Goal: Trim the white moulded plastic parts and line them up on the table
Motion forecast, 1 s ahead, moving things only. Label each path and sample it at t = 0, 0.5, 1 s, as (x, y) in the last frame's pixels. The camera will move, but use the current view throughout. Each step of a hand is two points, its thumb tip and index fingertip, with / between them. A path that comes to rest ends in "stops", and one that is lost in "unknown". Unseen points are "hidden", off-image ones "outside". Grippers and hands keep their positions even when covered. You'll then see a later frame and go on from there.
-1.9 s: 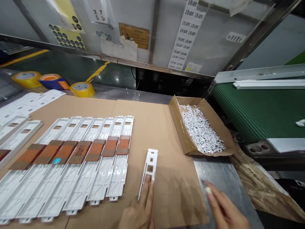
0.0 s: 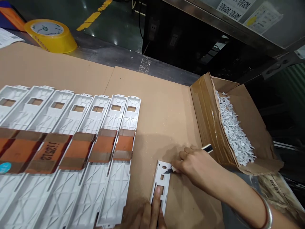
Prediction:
trimming knife: (188, 160) (163, 136) (198, 166)
right hand: (181, 163)/(181, 169) (166, 165)/(167, 171) (204, 164)/(194, 161)

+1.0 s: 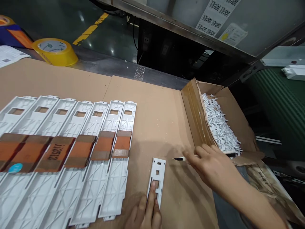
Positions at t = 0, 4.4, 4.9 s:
trimming knife: (187, 158) hidden (187, 169)

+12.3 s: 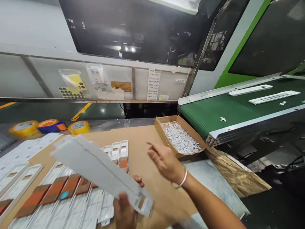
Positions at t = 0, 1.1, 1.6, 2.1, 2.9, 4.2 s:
trimming knife: hidden outside outside outside outside (152, 227)
long white plastic part with square hole: (102, 173) (86, 212) (90, 212) (96, 210) (100, 200) (86, 211)
left hand: (121, 187)/(130, 172) (75, 206)/(87, 193) (80, 204)/(92, 192) (85, 202)/(98, 191) (98, 199)/(108, 185) (110, 205)/(107, 203)
right hand: (147, 151)/(146, 143) outside outside outside outside outside/(154, 217)

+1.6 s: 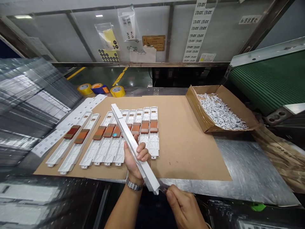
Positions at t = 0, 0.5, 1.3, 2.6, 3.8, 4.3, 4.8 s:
trimming knife: (165, 189) (166, 191) (190, 191) (185, 176) hidden (176, 183) (173, 183)
long white plastic part with square hole: (135, 149) (139, 149) (141, 143) (133, 147) (158, 149) (152, 141) (156, 141)
left hand: (127, 142)/(136, 137) (131, 142)/(139, 137) (141, 142)/(147, 136) (151, 148)/(147, 147) (158, 151)/(159, 145) (158, 143)/(154, 145) (163, 147)/(158, 143)
right hand: (167, 192)/(173, 206) (168, 192)/(174, 207) (190, 192)/(182, 177) (188, 183)/(186, 169) (181, 178)/(177, 168) (180, 191)/(171, 179) (176, 185)/(176, 198)

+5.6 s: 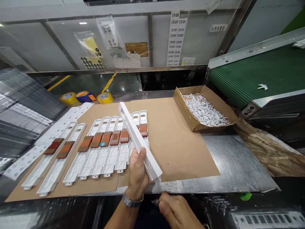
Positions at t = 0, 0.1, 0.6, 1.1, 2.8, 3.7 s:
trimming knife: (156, 203) (166, 201) (172, 180) (172, 177) (191, 165) (178, 159)
long white plastic part with square hole: (140, 141) (138, 144) (126, 144) (127, 146) (165, 153) (168, 155)
left hand: (145, 147)/(143, 146) (142, 145)/(140, 142) (145, 149)/(135, 147) (146, 151)/(134, 146) (164, 177)/(167, 158) (159, 161)/(164, 148)
right hand: (162, 200)/(165, 215) (169, 198)/(166, 212) (175, 185)/(170, 179) (174, 182)/(172, 177) (192, 166)/(186, 163) (174, 157)/(171, 151)

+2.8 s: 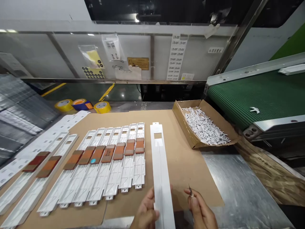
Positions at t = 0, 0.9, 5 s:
trimming knife: (192, 194) (176, 183) (183, 150)
long white plastic part with square hole: (162, 178) (165, 178) (166, 173)
left hand: (160, 214)/(164, 185) (155, 185)/(161, 169) (170, 186)/(173, 175)
right hand: (193, 197)/(186, 190) (172, 181)/(168, 173) (183, 151)/(180, 151)

